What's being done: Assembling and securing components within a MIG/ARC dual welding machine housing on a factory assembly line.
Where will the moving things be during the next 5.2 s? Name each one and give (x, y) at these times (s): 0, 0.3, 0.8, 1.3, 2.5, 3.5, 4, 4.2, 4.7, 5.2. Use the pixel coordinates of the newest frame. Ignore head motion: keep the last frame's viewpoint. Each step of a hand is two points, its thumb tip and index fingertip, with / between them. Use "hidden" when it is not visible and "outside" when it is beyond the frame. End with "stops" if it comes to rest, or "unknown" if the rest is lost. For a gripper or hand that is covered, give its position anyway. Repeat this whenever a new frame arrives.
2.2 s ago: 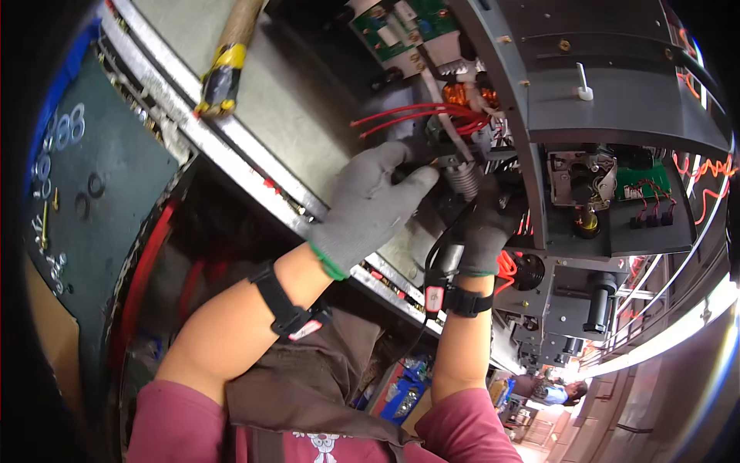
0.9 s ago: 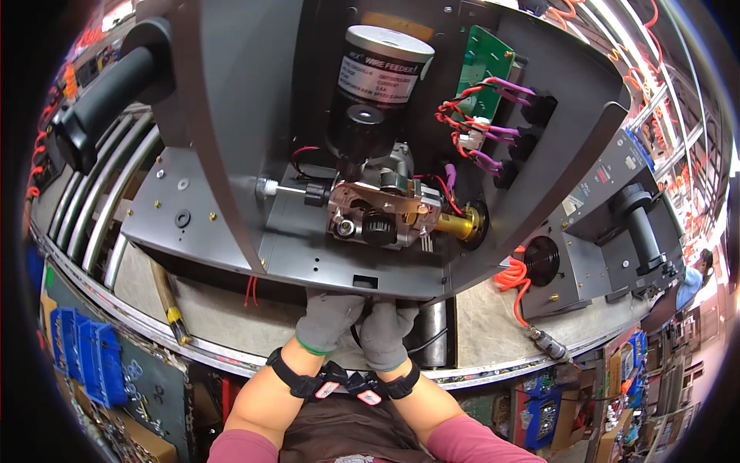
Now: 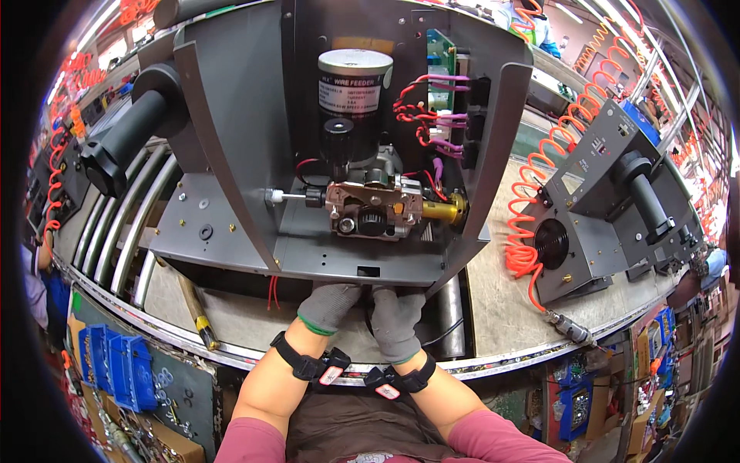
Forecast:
black cable: (370, 324) hidden hidden hidden hidden (381, 322) (399, 324) (415, 326) hidden hidden
left hand: (361, 281)/(366, 267) (353, 273)/(355, 260) (351, 267)/(361, 256) (355, 276)/(363, 267) (329, 264)/(342, 254) (364, 270)/(368, 247) (376, 246)/(380, 224) (399, 241)/(405, 218) (356, 302)/(359, 297) (343, 352)/(337, 341)
right hand: (376, 280)/(383, 266) (363, 275)/(383, 262) (364, 276)/(377, 264) (366, 279)/(370, 270) (377, 295)/(379, 283) (392, 277)/(393, 267) (396, 254)/(408, 245) (412, 250)/(420, 243) (448, 262)/(432, 232) (402, 250)/(386, 234)

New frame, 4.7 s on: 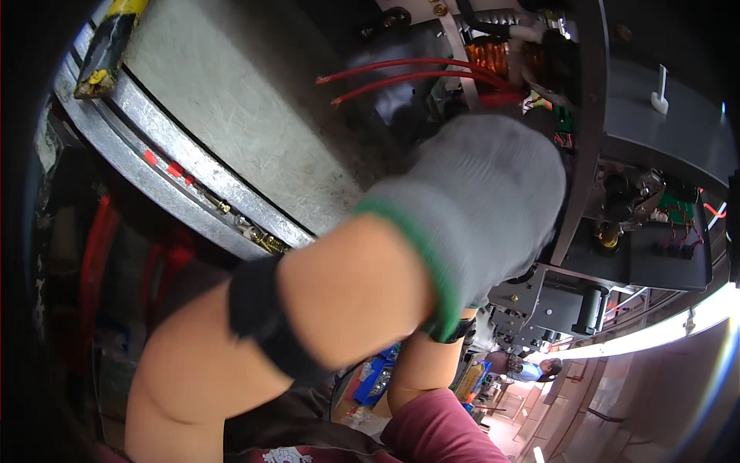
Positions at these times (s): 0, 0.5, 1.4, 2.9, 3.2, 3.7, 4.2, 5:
left hand: (505, 220)/(502, 213) (383, 253)/(382, 229) (415, 250)/(411, 218) (426, 265)/(423, 239) (433, 259)/(443, 239) (490, 228)/(494, 207) (493, 230)/(487, 213) (466, 180)/(473, 161)
right hand: (532, 238)/(529, 197) (502, 183)/(517, 161) (518, 204)/(527, 180) (509, 199)/(524, 184) (500, 191)/(515, 179) (452, 198)/(454, 184) (511, 248)/(499, 238) (441, 176)/(449, 164)

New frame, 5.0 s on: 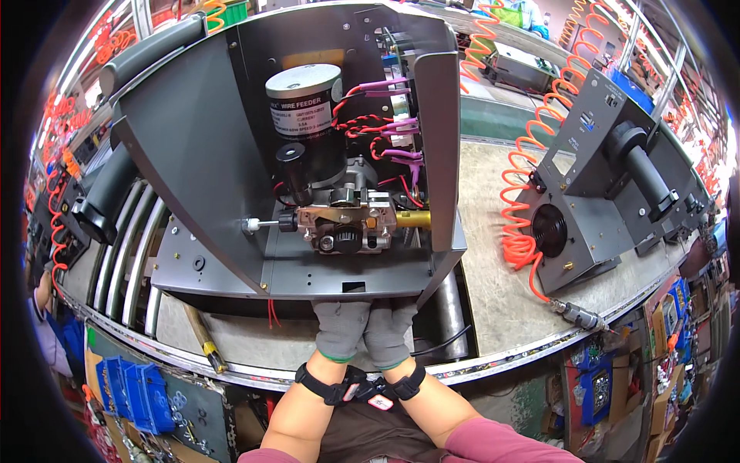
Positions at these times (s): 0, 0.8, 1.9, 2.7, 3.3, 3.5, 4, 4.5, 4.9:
black cable: hidden (366, 341) (358, 343) (363, 349) (361, 345) (366, 344) (361, 341) (389, 345) (404, 318)
left hand: (365, 286)/(358, 273) (352, 307)/(348, 294) (343, 307)/(338, 290) (347, 317)/(348, 297) (347, 312)/(351, 293) (355, 316)/(359, 297) (361, 321)/(368, 302) (347, 324)/(347, 313) (236, 404)/(227, 390)
right hand: (369, 289)/(369, 277) (365, 313)/(370, 293) (360, 313)/(365, 289) (363, 320)/(369, 301) (360, 316)/(360, 298) (368, 313)/(364, 297) (360, 310)/(360, 293) (389, 296)/(392, 277) (388, 275)/(393, 273)

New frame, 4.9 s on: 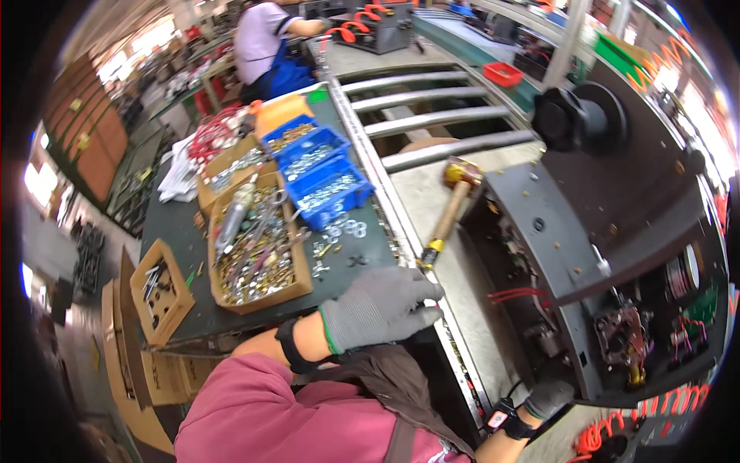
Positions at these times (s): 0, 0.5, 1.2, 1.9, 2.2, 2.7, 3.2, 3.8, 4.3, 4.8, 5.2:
purple-handled screwdriver: hidden hidden (511, 285) (647, 351) (646, 347) (648, 343) (653, 347) (653, 334) (648, 343) (651, 334) (650, 336)
black cable: (515, 388) (509, 380) (501, 369) stops
left hand: (436, 310)/(436, 292) (278, 252)/(285, 215) (458, 287)/(484, 263) (641, 351)/(652, 342) (640, 352)/(649, 343) (641, 351)/(653, 338) (653, 362)/(660, 345) (654, 353)/(666, 335) (644, 358)/(651, 345) (650, 351)/(656, 336) (647, 359)/(654, 343)
right hand: (547, 359)/(549, 361) (544, 357)/(546, 358) (537, 353)/(547, 349) (530, 356)/(538, 351) (529, 357)/(538, 352) (535, 348)/(544, 342) (531, 350)/(541, 343) (537, 346)/(548, 340) (531, 357)/(543, 350) (522, 359)/(539, 351) (519, 359)/(537, 352)

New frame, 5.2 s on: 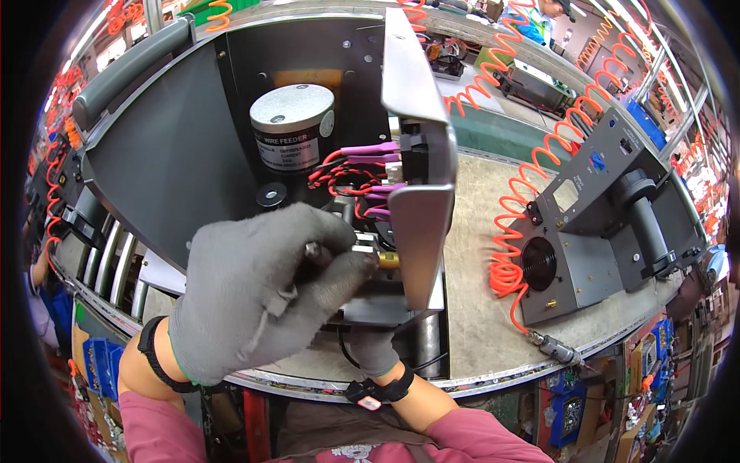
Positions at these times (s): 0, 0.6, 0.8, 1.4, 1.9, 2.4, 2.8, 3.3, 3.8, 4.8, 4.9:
purple-handled screwdriver: (318, 252) (284, 349) (304, 344) (314, 332) (314, 331) (318, 330) (319, 333) (324, 335) (329, 335) (244, 378) (281, 363)
black cable: (343, 347) (348, 352) (350, 361) hidden hidden hidden hidden hidden hidden (343, 337) (344, 335)
left hand: (358, 267)/(339, 246) (311, 354)/(312, 356) (338, 338)/(335, 335) (352, 334)/(355, 334) (354, 348)/(358, 327) (361, 338)/(361, 328) (361, 330)/(361, 319) (366, 334)/(369, 325) (370, 334)/(371, 312) (103, 390)/(248, 349) (121, 359)/(256, 339)
right hand: (345, 322)/(348, 301) (352, 317)/(363, 307) (344, 324)/(346, 307) (338, 333)/(342, 314) (348, 326)/(347, 313) (345, 327)/(349, 314) (349, 324)/(353, 307) (349, 329)/(354, 305) (364, 325)/(354, 303) (350, 301)/(350, 300) (353, 300)/(353, 299)

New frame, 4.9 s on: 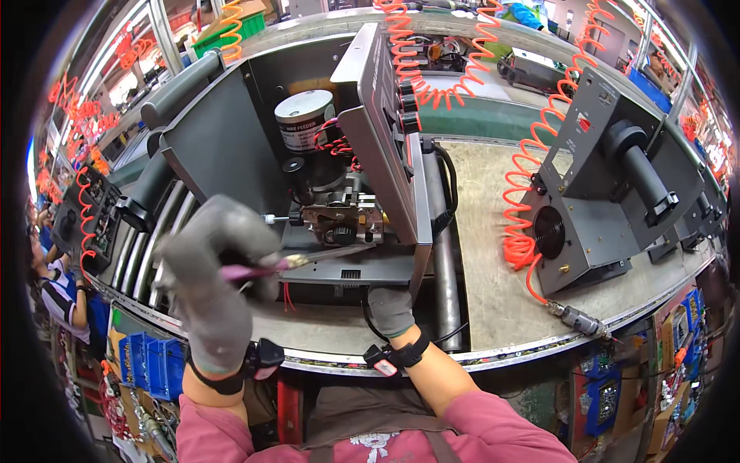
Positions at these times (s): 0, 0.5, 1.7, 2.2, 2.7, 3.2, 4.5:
purple-handled screwdriver: (277, 265) (297, 222) (346, 182) (339, 176) (329, 178) (324, 165) (352, 182)
left hand: (166, 233)/(265, 263) (325, 183)/(334, 205) (362, 198)/(359, 190) (362, 190)/(359, 189) (354, 191)/(347, 184) (345, 174)/(347, 166) (366, 200)/(365, 186)
right hand: (373, 284)/(374, 283) (371, 279)/(371, 270) (373, 276)/(379, 265) (373, 263)/(379, 253) (377, 262)/(381, 255) (368, 264)/(364, 265) (355, 277)/(350, 275)

